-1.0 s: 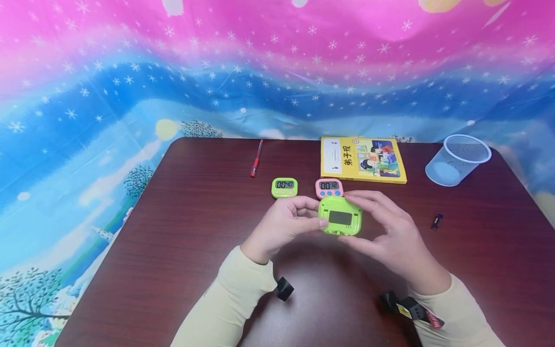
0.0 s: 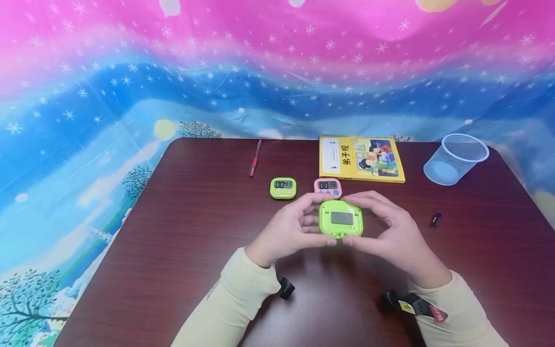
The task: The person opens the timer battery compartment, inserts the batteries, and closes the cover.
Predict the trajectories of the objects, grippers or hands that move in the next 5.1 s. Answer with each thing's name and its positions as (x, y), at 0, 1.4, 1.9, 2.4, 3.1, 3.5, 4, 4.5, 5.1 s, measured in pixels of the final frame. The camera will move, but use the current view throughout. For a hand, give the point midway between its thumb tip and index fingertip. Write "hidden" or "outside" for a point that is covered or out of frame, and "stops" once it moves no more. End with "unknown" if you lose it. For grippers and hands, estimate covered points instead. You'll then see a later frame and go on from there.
green digital timer: (341, 219) (348, 223) (349, 224) (347, 224) (344, 228) (347, 228) (346, 233) (349, 232) (327, 210)
green battery cover: (342, 206) (349, 210) (350, 210) (348, 210) (348, 212) (350, 212) (350, 217) (356, 218) (373, 224)
left hand: (340, 220) (346, 226) (347, 227) (344, 226) (343, 229) (345, 230) (345, 234) (348, 232) (325, 212)
right hand: (347, 221) (353, 211) (353, 210) (353, 207) (362, 216) (360, 217) (358, 224) (363, 224) (381, 230)

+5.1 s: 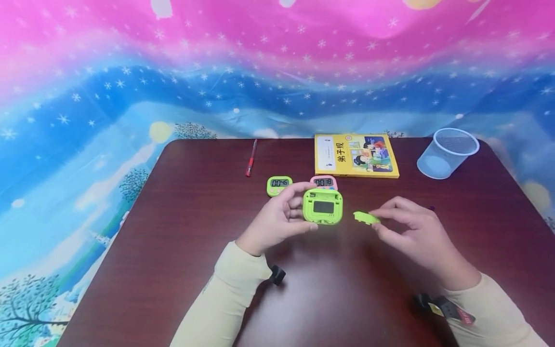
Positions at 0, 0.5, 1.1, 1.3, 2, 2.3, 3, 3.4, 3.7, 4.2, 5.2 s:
green battery cover: (366, 219) (370, 238) stops
small black battery: (429, 213) (429, 213) (429, 213) (429, 213) (429, 211) (429, 211) (434, 206) (422, 201) (417, 199) (397, 193) (346, 196)
right hand: (376, 224) (380, 242) (379, 244) (380, 240) (418, 216) (433, 214) (440, 213) (431, 206) (425, 204) (401, 197) (350, 200)

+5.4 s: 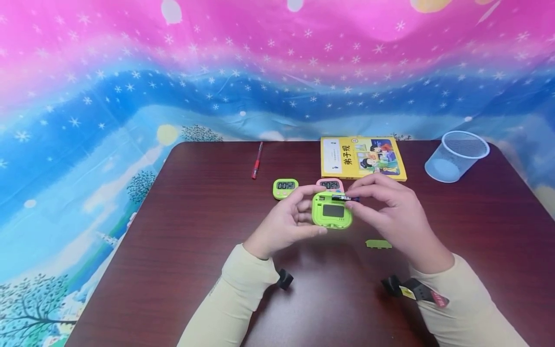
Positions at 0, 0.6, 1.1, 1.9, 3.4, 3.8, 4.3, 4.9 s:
green digital timer: (332, 210) (332, 211) (336, 213) (334, 210) (331, 205) (331, 205) (333, 208) (343, 214)
small black battery: (345, 199) (336, 200) (341, 202) (336, 200) (332, 195) (332, 195) (334, 196) (344, 203)
left hand: (329, 211) (330, 211) (335, 214) (332, 210) (330, 204) (329, 204) (331, 206) (341, 214)
right hand: (350, 203) (343, 205) (347, 205) (351, 195) (372, 221) (381, 238) (382, 245) (386, 248)

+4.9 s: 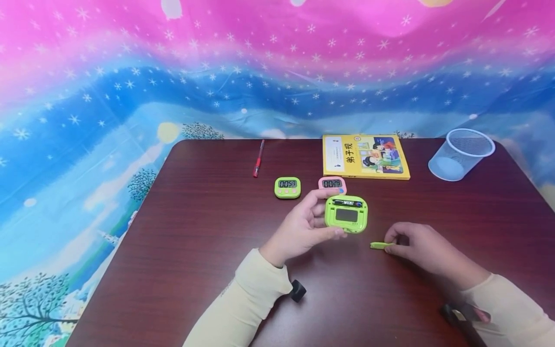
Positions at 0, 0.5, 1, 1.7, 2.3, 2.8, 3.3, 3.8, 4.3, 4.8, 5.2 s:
green digital timer: (346, 214) (346, 214) (348, 216) (342, 214) (342, 215) (338, 217) (335, 215) (328, 209) (330, 208) (342, 212) (351, 225)
green battery cover: (381, 246) (379, 220) (367, 196) (344, 200) (342, 201) (337, 205) (335, 204) (329, 198) (330, 199) hidden hidden
left hand: (344, 214) (346, 214) (346, 216) (343, 212) (343, 211) (344, 212) (334, 203) (328, 197) (331, 197) (347, 213) (355, 233)
right hand: (389, 248) (392, 224) (381, 198) (355, 199) (350, 201) (345, 208) (341, 200) (337, 199) (339, 200) (351, 213) (352, 224)

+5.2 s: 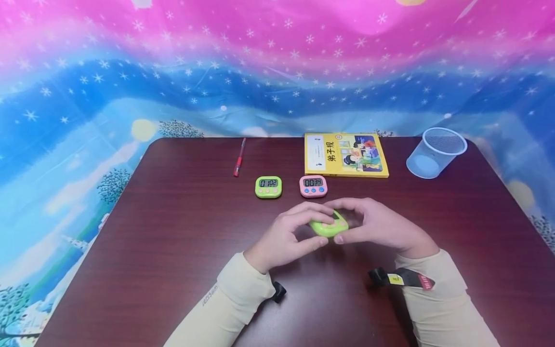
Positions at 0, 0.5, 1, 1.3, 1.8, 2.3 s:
green digital timer: (330, 225) (329, 221) (336, 205) (345, 195) (356, 195) (363, 191)
left hand: (334, 233) (332, 231) (319, 219) (310, 214) (290, 200) (264, 189)
right hand: (331, 224) (332, 222) (341, 207) (351, 197) (361, 195) (369, 191)

